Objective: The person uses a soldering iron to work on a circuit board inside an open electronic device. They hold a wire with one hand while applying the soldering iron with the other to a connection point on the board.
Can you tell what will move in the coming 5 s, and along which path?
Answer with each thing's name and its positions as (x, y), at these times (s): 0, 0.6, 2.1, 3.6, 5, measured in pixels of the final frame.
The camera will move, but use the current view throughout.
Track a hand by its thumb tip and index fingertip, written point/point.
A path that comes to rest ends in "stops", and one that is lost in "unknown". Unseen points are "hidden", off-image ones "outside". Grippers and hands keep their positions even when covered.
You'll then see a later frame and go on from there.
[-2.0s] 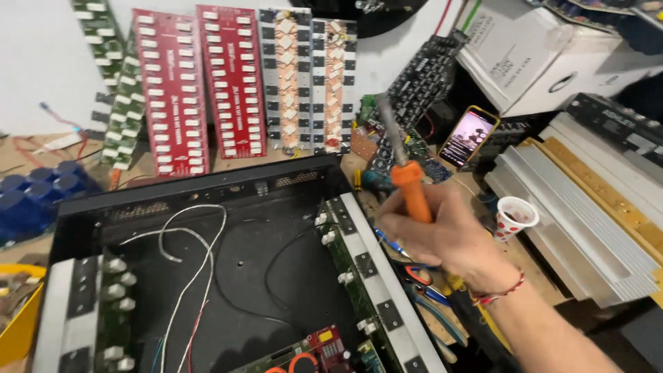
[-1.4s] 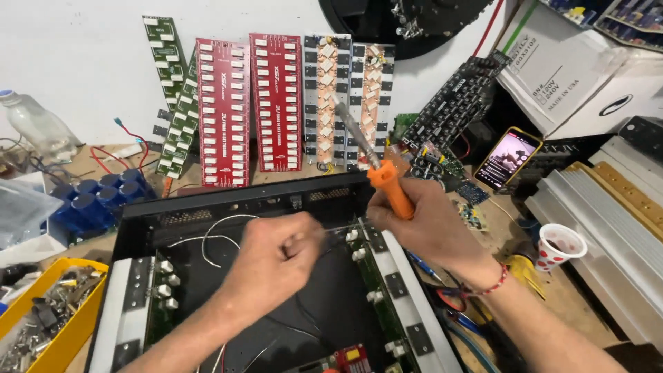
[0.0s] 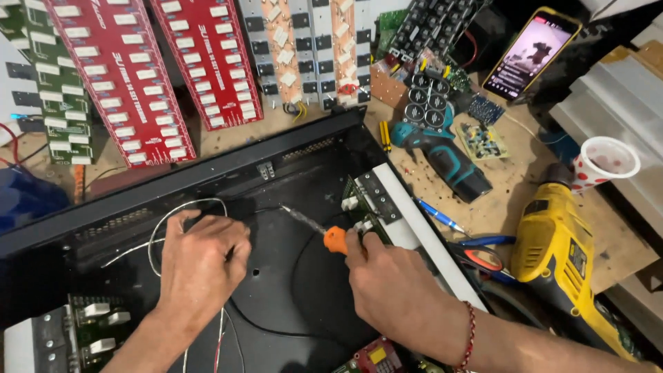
right hand: (360, 268)/(348, 231) (355, 266)/(350, 231) (354, 268)/(350, 233) (361, 271)/(347, 235) (358, 287)/(336, 250)

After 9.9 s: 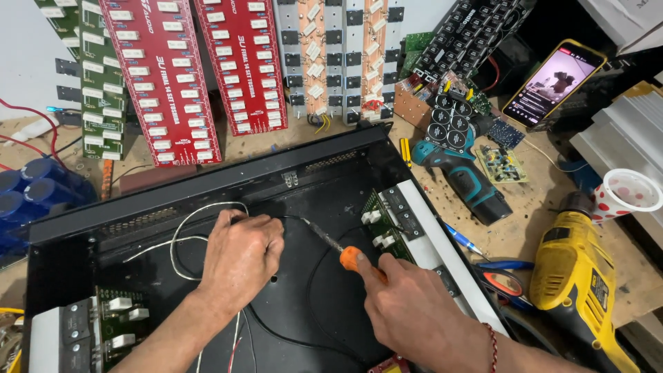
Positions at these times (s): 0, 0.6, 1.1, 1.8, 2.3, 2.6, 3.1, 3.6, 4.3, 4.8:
orange-handled soldering iron: (350, 258) (351, 255) (351, 255) (351, 254) (352, 252) (352, 255) (351, 253) (389, 245) (504, 276) (512, 272)
thin silver solder wire: (288, 217) (289, 215) (289, 215) (289, 215) (289, 213) (290, 216) (291, 216) (290, 209) (385, 237) (392, 228)
left hand: (265, 237)/(267, 257) (262, 238)/(268, 257) (263, 234)/(267, 254) (261, 237)/(268, 255) (261, 234)/(266, 252) (264, 235)/(270, 253) (266, 234)/(271, 250) (279, 228)/(278, 235) (371, 246)/(377, 244) (378, 238)/(384, 229)
right hand: (366, 294)/(352, 252) (368, 293)/(355, 251) (367, 294)/(355, 251) (367, 294)/(354, 250) (370, 290)/(357, 249) (369, 294)/(355, 250) (370, 291)/(356, 250) (418, 287)/(398, 241) (526, 292)/(521, 268) (527, 287)/(522, 269)

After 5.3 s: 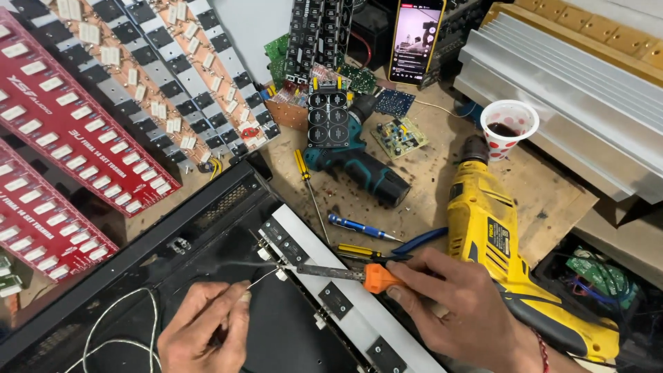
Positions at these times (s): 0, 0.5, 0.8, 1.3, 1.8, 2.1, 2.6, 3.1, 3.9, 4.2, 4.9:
orange-handled soldering iron: (376, 278) (373, 279) (376, 279) (388, 269) (399, 263) (394, 266) (399, 262) (394, 265) stops
thin silver solder wire: (261, 279) (254, 287) (259, 283) (251, 288) (254, 288) (252, 289) (254, 288) (254, 286) (257, 283) (261, 280) (271, 279)
left hand: (245, 295)/(248, 283) (238, 300)/(245, 294) (249, 301)/(252, 287) (241, 303)/(248, 296) (243, 302)/(250, 301) (241, 303)/(249, 298) (247, 302)/(252, 291) (244, 299)/(250, 297) (249, 298)/(255, 290) (254, 296)/(259, 284) (266, 295)/(268, 276)
right hand: (392, 287)/(385, 270) (387, 293)/(380, 272) (390, 288)/(383, 270) (402, 279)/(399, 259) (413, 271)/(409, 249) (408, 274)/(406, 251) (413, 272)/(408, 248) (409, 276)/(405, 252) stops

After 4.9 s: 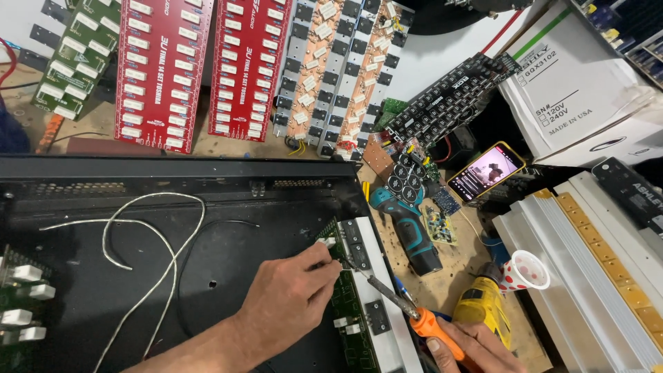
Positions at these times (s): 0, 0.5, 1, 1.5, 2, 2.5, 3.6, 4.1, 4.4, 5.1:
left hand: (335, 279)/(344, 265) (339, 284)/(349, 270) (338, 286)/(350, 270) (337, 289)/(348, 275) (337, 290)/(348, 271) (340, 291)/(350, 274) (341, 292)/(352, 273) (343, 293)/(354, 274) stops

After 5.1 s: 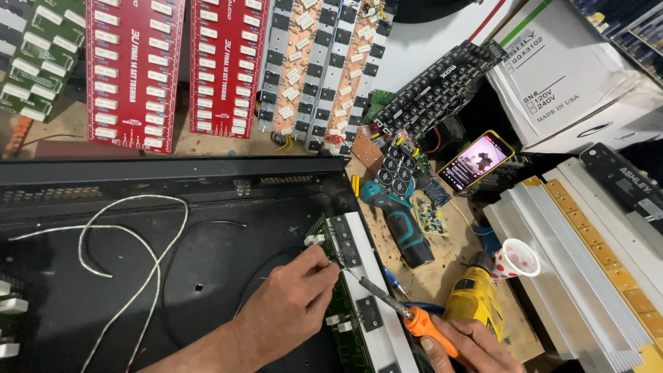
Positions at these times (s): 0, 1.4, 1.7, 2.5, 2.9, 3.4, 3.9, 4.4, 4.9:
orange-handled soldering iron: (417, 321) (317, 199) (306, 209) (283, 257) (282, 253) (285, 249) (143, 320) (276, 275) (273, 259)
thin silver solder wire: (341, 269) (226, 201) (227, 200) (230, 199) (230, 199) (231, 199) (186, 314) (231, 203) (229, 201)
left hand: (337, 291)/(347, 270) (216, 212)/(220, 203) (218, 211)/(218, 201) stops
right hand: (431, 335)/(433, 316) (330, 206)/(330, 199) (325, 218)/(324, 216) (288, 284)/(288, 274) (289, 278)/(289, 261) (287, 285)/(290, 269) (313, 340)/(326, 301) (273, 300)/(273, 300) (273, 283)/(278, 302)

